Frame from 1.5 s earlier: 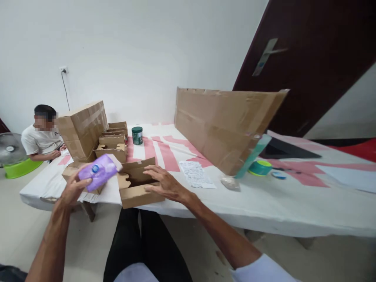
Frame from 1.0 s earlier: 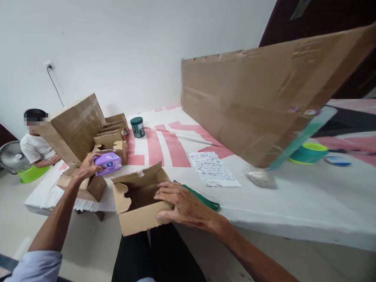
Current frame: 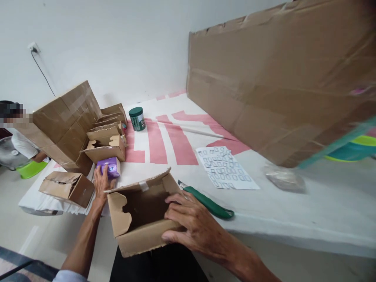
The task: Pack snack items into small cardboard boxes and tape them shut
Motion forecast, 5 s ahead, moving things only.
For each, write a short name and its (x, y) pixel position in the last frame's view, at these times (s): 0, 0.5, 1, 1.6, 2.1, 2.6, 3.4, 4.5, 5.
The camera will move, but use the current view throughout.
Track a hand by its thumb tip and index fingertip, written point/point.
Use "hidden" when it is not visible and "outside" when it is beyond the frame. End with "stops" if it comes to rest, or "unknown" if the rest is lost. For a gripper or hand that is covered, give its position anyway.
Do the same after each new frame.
purple soft pack: (108, 168) (112, 153) (113, 144) (105, 147) hidden hidden hidden hidden hidden
small cardboard box: (147, 215) (150, 218) (150, 216) (125, 166) (104, 152) (108, 142) (111, 148) stops
small cardboard box with tape: (67, 189) (67, 189) (67, 189) (67, 189) (67, 189) (67, 189) (69, 194) (128, 200) (144, 202)
green utility knife: (207, 203) (207, 203) (207, 203) hidden hidden (194, 193) (193, 198) (192, 197) (197, 199)
left hand: (111, 179)/(107, 165) (115, 162)/(113, 152) (119, 151)/(116, 141) (110, 197)/(110, 195) unknown
right hand: (161, 232)/(169, 228) (163, 237)/(168, 226) (168, 237)/(164, 225) (132, 173)/(137, 176) (120, 170)/(117, 164) (186, 201)/(181, 195) (197, 203)/(194, 196) (196, 204)/(192, 194) (198, 206)/(195, 195)

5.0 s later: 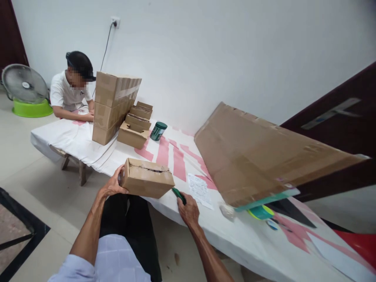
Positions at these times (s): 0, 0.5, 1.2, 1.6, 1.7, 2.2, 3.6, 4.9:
left hand: (128, 193)/(125, 164) (133, 193)/(125, 163) (136, 193)/(131, 162) (142, 193)/(137, 164) (143, 193)/(138, 163) (149, 190)/(138, 163) (152, 192)/(143, 165) (151, 193)/(143, 164)
right hand: (179, 198)/(179, 193) (177, 196)/(177, 192) (174, 175)/(171, 172) (145, 169)/(145, 174) (144, 170)/(145, 173) (146, 170)/(147, 174) (151, 171)/(150, 174) (151, 170)/(151, 174)

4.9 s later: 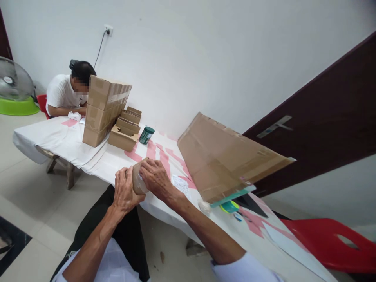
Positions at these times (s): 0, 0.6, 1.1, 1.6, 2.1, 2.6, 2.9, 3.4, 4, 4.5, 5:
small cardboard box with tape: (140, 178) (141, 176) (140, 172) (130, 168) (131, 167) (131, 167) (131, 167) (131, 167) (130, 171) (131, 173) (132, 177)
green utility knife: hidden hidden (174, 192) (174, 192) (174, 192) (174, 192) (174, 192) (174, 192) (174, 192) (174, 192) (163, 189)
left hand: (141, 193)/(134, 166) (141, 192)/(134, 166) (131, 187)/(126, 162) (121, 180)/(111, 156) (121, 179)/(112, 156) (122, 178)/(113, 156) (123, 179)/(113, 156) (123, 179)/(113, 157) (117, 181)/(108, 158) (117, 178)/(114, 162) (118, 182)/(115, 166)
right hand: (141, 171)/(141, 175) (143, 173)/(142, 178) (174, 159)/(174, 163) (194, 189)/(193, 193) (185, 189)/(187, 187) (184, 190)/(186, 189) (183, 190)/(186, 189) (185, 188)/(188, 188) (165, 184)/(162, 182) (153, 184)/(152, 181) (165, 194)/(165, 194)

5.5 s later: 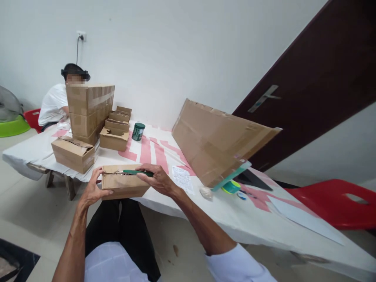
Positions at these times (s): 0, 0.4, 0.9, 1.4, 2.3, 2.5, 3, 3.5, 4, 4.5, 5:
small cardboard box with tape: (125, 182) (124, 182) (125, 181) (127, 177) (126, 177) (128, 178) (129, 178) (129, 178) (127, 174) (136, 178) (136, 178)
green utility knife: (135, 172) (125, 169) (157, 166) (158, 182) (166, 187) stops
yellow snack box: hidden hidden hidden hidden hidden (128, 179) (128, 179) (126, 176) (131, 157) (136, 159) (130, 133)
left hand: (112, 191)/(107, 173) (113, 191)/(108, 173) (112, 190)/(106, 171) (111, 189)/(107, 162) (111, 191)/(107, 161) (110, 190)/(108, 160) (115, 192)/(108, 162) (116, 188)/(110, 161) (114, 176)/(108, 153) (122, 152)/(120, 145) (116, 145)/(112, 140)
right hand: (138, 173)/(135, 172) (125, 170)/(124, 171) (156, 166)/(158, 168) (161, 180)/(160, 179) (133, 181)/(131, 177) (137, 194)/(134, 194) (133, 180)/(130, 177) (135, 180)/(128, 176) (139, 156)/(133, 148) (145, 141)/(139, 135) (144, 133)/(144, 123)

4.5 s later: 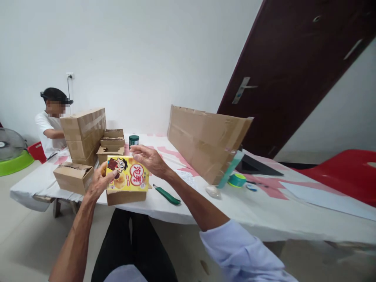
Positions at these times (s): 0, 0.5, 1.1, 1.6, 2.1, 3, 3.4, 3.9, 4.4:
small cardboard box with tape: (126, 194) (126, 194) (126, 194) (126, 194) (126, 194) (127, 184) (128, 187) (130, 184) (133, 184)
yellow snack box: (127, 174) (118, 153) (115, 160) (115, 161) (115, 141) (117, 153) (118, 156) (120, 160) (118, 162)
left hand: (116, 170)/(115, 163) (110, 164)/(106, 160) (116, 171)/(111, 169) (116, 172)/(112, 169) (115, 156)/(109, 147) unknown
right hand: (134, 157)/(129, 151) (132, 149)/(133, 140) (120, 160)/(122, 155) (120, 161)/(121, 159) (125, 144)/(126, 133) (145, 171)/(143, 169) (149, 170)/(146, 169) (133, 161)/(132, 161) (134, 160)/(134, 163)

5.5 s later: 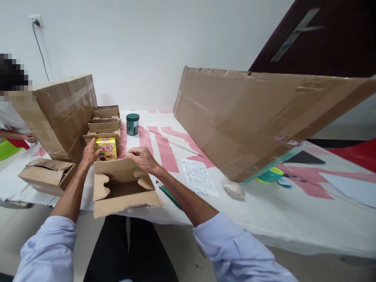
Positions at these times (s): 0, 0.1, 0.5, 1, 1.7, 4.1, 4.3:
small cardboard box with tape: (125, 187) (124, 187) (126, 187) (122, 185) (127, 192) (139, 192) (139, 192)
crumpled wad of clear tape: (234, 190) (234, 190) (234, 190) (234, 190) (234, 190) (228, 181) (218, 180)
right hand: (127, 155)/(127, 160) (127, 155)/(128, 159) (128, 150)/(131, 155) (134, 201)/(131, 196) (133, 196)/(127, 200) (235, 182)/(235, 183) (224, 181)/(226, 183)

